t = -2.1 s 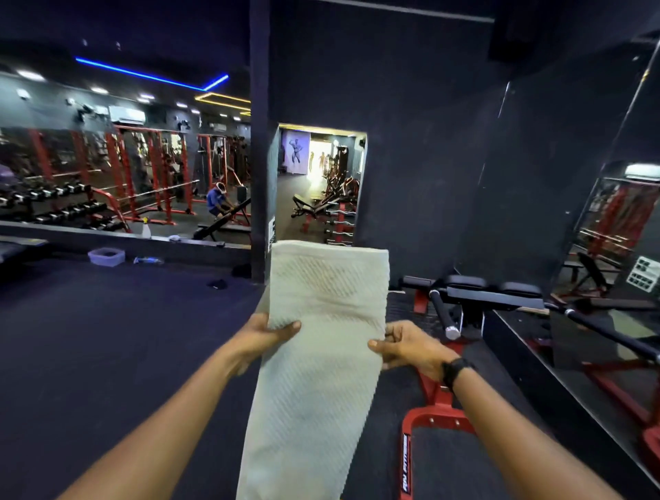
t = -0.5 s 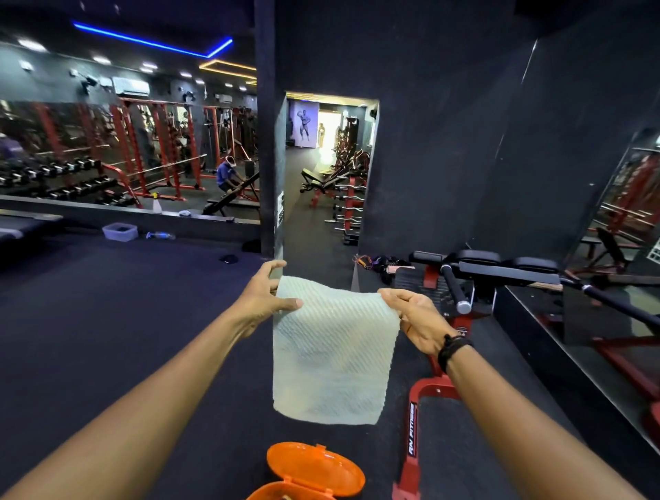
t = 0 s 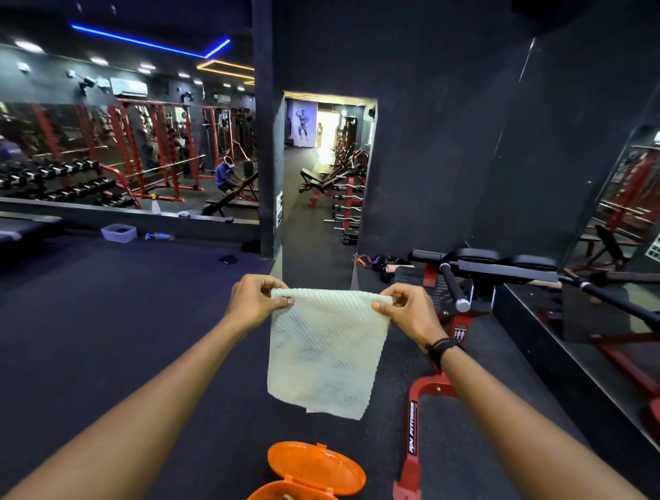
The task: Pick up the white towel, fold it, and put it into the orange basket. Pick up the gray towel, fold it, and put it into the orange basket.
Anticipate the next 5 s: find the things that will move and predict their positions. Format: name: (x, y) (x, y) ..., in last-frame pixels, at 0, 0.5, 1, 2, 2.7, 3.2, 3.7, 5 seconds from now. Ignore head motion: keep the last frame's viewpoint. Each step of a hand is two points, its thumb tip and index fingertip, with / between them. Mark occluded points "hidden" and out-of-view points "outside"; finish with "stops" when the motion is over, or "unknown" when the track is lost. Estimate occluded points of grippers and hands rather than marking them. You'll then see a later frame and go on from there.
white towel: (327, 350) (338, 294) (332, 339) (322, 337) (356, 453) outside (283, 479) hidden
left hand: (295, 302)/(288, 296) (313, 272)/(306, 258) (301, 329)/(295, 292) (272, 321)/(266, 313) (269, 447)/(265, 430) (256, 491)/(258, 475) (268, 477)/(266, 458) (470, 309)/(469, 291)
right hand: (374, 304)/(380, 303) (391, 274)/(386, 270) (378, 336)/(375, 307) (356, 325)/(355, 309) (366, 452)/(367, 443) outside (323, 477)/(331, 467) (585, 369)/(632, 365)

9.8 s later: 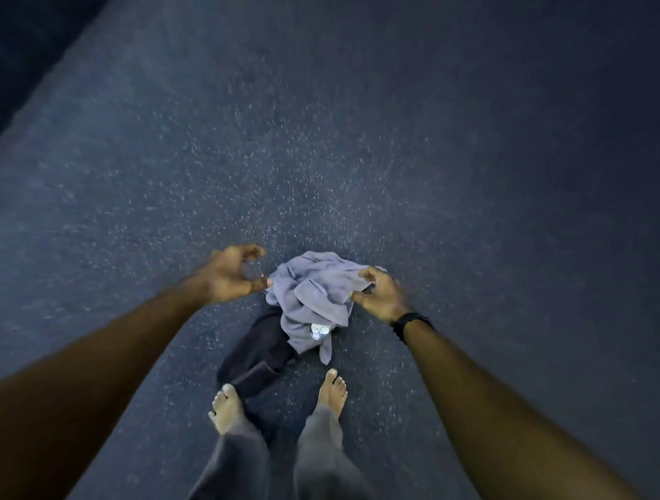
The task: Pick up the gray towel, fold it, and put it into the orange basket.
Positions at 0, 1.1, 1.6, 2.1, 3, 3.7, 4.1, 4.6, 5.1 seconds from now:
gray towel: (316, 294) (325, 260) outside hidden hidden hidden hidden hidden hidden
left hand: (272, 288)/(265, 260) (275, 240)/(264, 212) unknown
right hand: (349, 298)/(357, 282) (341, 193)/(338, 196) unknown

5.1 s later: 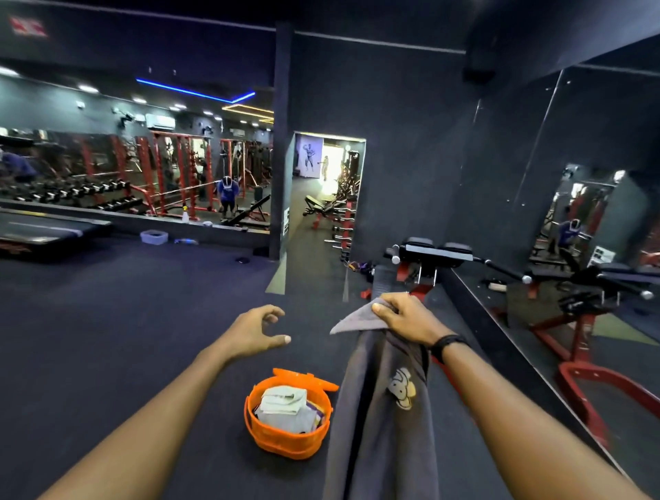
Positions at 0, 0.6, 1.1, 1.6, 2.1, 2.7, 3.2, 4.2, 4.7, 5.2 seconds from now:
gray towel: (382, 412) (337, 288) (312, 260) (304, 248) (312, 253) (320, 253) (312, 247) (307, 252) (308, 252) (316, 238)
left hand: (290, 342)/(284, 316) (324, 234)/(321, 238) (311, 210)/(306, 207) (314, 212)/(312, 212) (310, 218)/(307, 219) (326, 227)/(323, 226) (314, 224)/(318, 222) (296, 223)/(300, 221) (293, 222)/(298, 223) (304, 204)/(301, 200)
right hand: (374, 307)/(386, 320) (330, 246)/(340, 241) (339, 231)/(340, 235) (335, 235)/(336, 233) (329, 225)/(330, 225) (322, 228)/(321, 229) (315, 222)/(317, 233) (338, 235)/(327, 238) (333, 232)/(343, 234) (340, 210)/(343, 208)

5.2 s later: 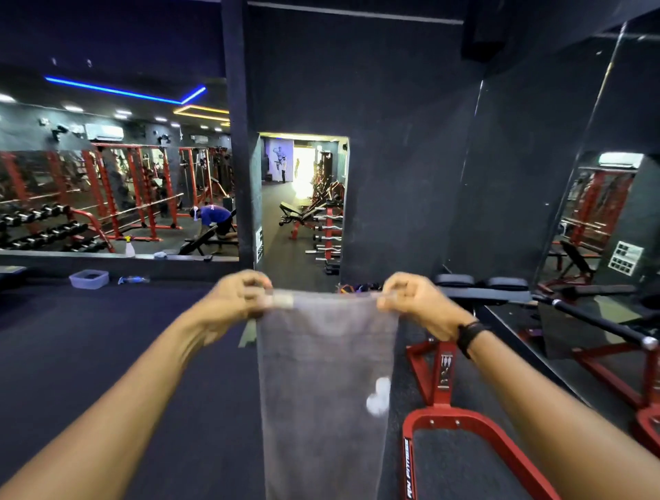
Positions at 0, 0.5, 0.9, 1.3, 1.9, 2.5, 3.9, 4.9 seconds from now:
gray towel: (325, 402) (334, 401) (328, 391) (322, 394) (321, 356) (312, 411) (327, 390) (317, 366)
left hand: (281, 308)/(274, 289) (291, 343)/(294, 348) (295, 352)/(290, 356) (282, 307)/(284, 301) (279, 292)/(267, 257) (268, 320)/(266, 314) (284, 365)/(279, 331) (286, 318)/(283, 310)
right hand: (375, 308)/(380, 299) (378, 345)/(376, 357) (378, 347)/(375, 351) (379, 315)/(373, 309) (379, 292)/(387, 263) (372, 323)/(384, 320) (364, 364)/(372, 309) (364, 322)/(360, 315)

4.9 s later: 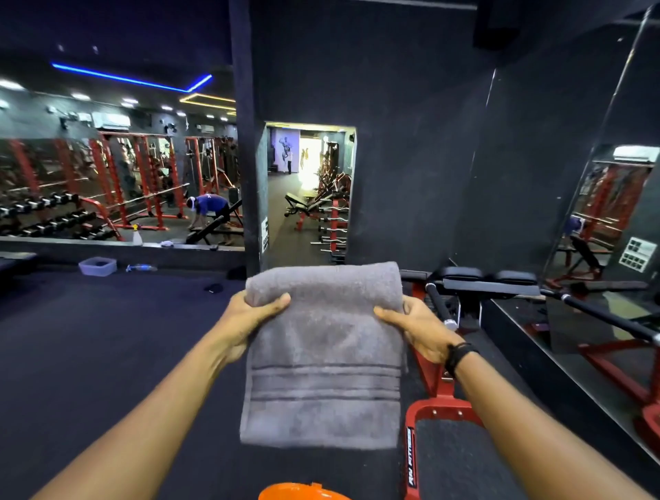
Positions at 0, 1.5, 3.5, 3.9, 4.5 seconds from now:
gray towel: (324, 356) (339, 354) hidden hidden outside
left hand: (294, 308)/(290, 300) (285, 345)/(287, 336) unknown
right hand: (371, 313)/(367, 306) (380, 334)/(379, 319) unknown

